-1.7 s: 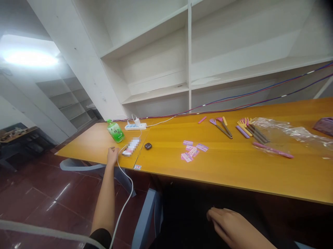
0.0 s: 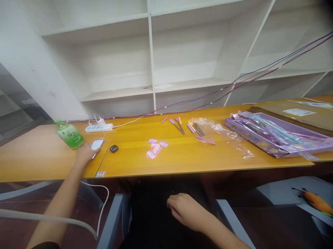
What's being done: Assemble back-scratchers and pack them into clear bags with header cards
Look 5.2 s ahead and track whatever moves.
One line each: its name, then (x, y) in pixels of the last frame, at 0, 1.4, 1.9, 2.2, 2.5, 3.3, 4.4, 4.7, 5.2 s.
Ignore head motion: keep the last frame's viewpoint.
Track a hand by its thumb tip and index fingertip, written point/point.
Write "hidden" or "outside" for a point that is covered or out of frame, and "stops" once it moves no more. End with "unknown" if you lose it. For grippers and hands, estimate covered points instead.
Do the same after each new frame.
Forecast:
telescopic back-scratcher shaft with purple claw: (177, 127) (177, 127) (177, 127) (177, 127) (175, 129) (166, 124) (152, 129) (155, 128) (168, 134)
purple handle grip: (190, 129) (190, 129) (190, 129) (190, 129) (190, 129) (190, 129) (189, 128) (155, 134) (161, 140)
left hand: (100, 148)/(92, 148) (192, 160)/(192, 161) (144, 132)/(145, 132) (150, 136)/(152, 135) (153, 138)/(155, 137) (157, 135)/(157, 136) (157, 134)/(153, 131) (160, 133)/(159, 138) (166, 142)/(165, 146)
right hand: (174, 208)/(172, 211) (187, 143)/(184, 144) (178, 130)/(180, 130) (181, 133)/(184, 132) (181, 133)/(182, 134) (173, 130)/(175, 130) (186, 126)/(190, 128) (159, 140)/(162, 140) (168, 130)/(168, 133)

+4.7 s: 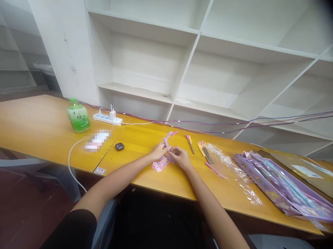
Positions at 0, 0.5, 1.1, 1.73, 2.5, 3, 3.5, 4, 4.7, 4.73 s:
telescopic back-scratcher shaft with purple claw: (168, 138) (180, 149) (184, 146) (182, 145) (179, 148) (181, 150) (179, 150) (178, 152) (173, 155) (172, 154)
purple handle grip: (166, 144) (171, 153) (167, 146) (162, 145) (160, 144) (163, 148) (165, 150) (165, 152) (160, 150) (160, 150)
left hand: (174, 145)/(169, 149) (176, 157)/(172, 160) (168, 145)/(168, 149) (167, 144)/(168, 144) (167, 145)/(165, 146) (168, 148)/(168, 149) (171, 150)/(169, 150) (172, 153)/(170, 154) (167, 156)/(165, 153) (167, 156)/(165, 153)
right hand: (169, 152)/(171, 152) (182, 145)/(180, 148) (203, 142)/(198, 147) (197, 143)/(193, 146) (193, 145)/(194, 150) unknown

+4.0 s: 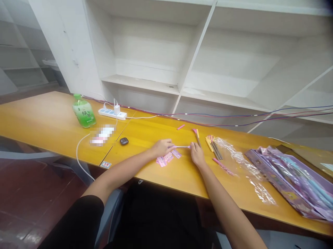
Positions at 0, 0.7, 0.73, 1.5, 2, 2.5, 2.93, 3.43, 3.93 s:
telescopic back-scratcher shaft with purple claw: (183, 147) (177, 149) (177, 149) (183, 142) (203, 149) (179, 147) (179, 147) stops
purple handle grip: (169, 147) (163, 145) (163, 145) (148, 136) (152, 138) (161, 143) (167, 143) (167, 140) (167, 140)
left hand: (176, 148)/(175, 148) (171, 150)/(169, 148) (171, 150)/(169, 148) (155, 138)/(152, 139) (155, 139)/(154, 140) (167, 148)/(168, 149) (169, 144)/(167, 142) stops
right hand: (191, 141)/(191, 147) (179, 149)/(180, 152) (178, 149)/(180, 152) (212, 149)/(211, 151) (246, 159)/(246, 162) (186, 148)/(184, 151) (185, 148)/(184, 151) (188, 149)/(186, 152) (188, 149)/(185, 151)

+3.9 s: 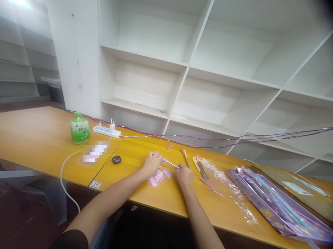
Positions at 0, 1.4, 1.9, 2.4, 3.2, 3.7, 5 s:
telescopic back-scratcher shaft with purple claw: (173, 165) (205, 174) (203, 172) (189, 161) (172, 164) (171, 164) (225, 195)
purple handle grip: (160, 158) (147, 148) (146, 147) (151, 149) (159, 160) (160, 159) (152, 156)
left hand: (163, 161)/(162, 160) (152, 149)/(147, 151) (151, 147)/(146, 150) (155, 149)/(151, 151) (165, 163)/(160, 163) (165, 162)/(162, 161) (159, 156)/(153, 158)

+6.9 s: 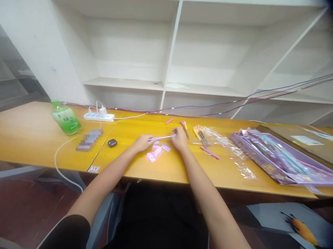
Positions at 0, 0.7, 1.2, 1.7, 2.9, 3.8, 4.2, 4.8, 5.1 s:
telescopic back-scratcher shaft with purple claw: (166, 137) (165, 129) (167, 129) (166, 129) (167, 131) (147, 117) (164, 121) (185, 120) (163, 120)
purple handle grip: (153, 140) (151, 135) (153, 136) (153, 135) (154, 137) (148, 132) (155, 134) (172, 133) (166, 134)
clear plastic bag: (208, 150) (208, 150) (201, 142) hidden (204, 137) (154, 143) (155, 148) (153, 142) (149, 127)
left hand: (156, 139)/(152, 143) (154, 135)/(152, 139) (155, 136)/(152, 140) (155, 135)/(152, 140) (155, 137)/(153, 141) (157, 134)/(152, 133) (158, 140)/(158, 139) (155, 136)/(158, 136) (152, 131)/(146, 118)
right hand: (173, 133)/(172, 131) (193, 128)/(195, 126) (199, 140)/(210, 136) unknown

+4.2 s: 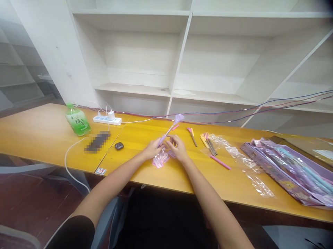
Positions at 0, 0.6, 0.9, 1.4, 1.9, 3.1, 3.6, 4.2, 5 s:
telescopic back-scratcher shaft with purple claw: (172, 127) (194, 127) (171, 125) (169, 128) (169, 128) (169, 129) (171, 129) (164, 138) (163, 139)
purple handle grip: (162, 140) (180, 140) (173, 140) (172, 143) (173, 142) (174, 145) (176, 142) (175, 146) (174, 147)
clear plastic bag: (162, 154) (161, 148) (158, 132) (162, 138) (157, 138) (149, 141) (142, 135) (141, 132) (138, 133)
left hand: (165, 146)/(165, 145) (162, 142)/(165, 141) (159, 136)/(154, 123) (162, 141)/(163, 128) (164, 147)/(167, 139) (169, 148)/(168, 139) (156, 130)/(152, 131) (150, 126)/(148, 129) (151, 128)/(150, 129)
right hand: (166, 141)/(166, 138) (186, 132)/(182, 136) (172, 136)/(171, 137) (166, 142)/(166, 138) (168, 139)/(169, 141) (166, 142)/(168, 143) (174, 137)/(170, 142) (169, 143)/(171, 151) (168, 144)/(173, 152)

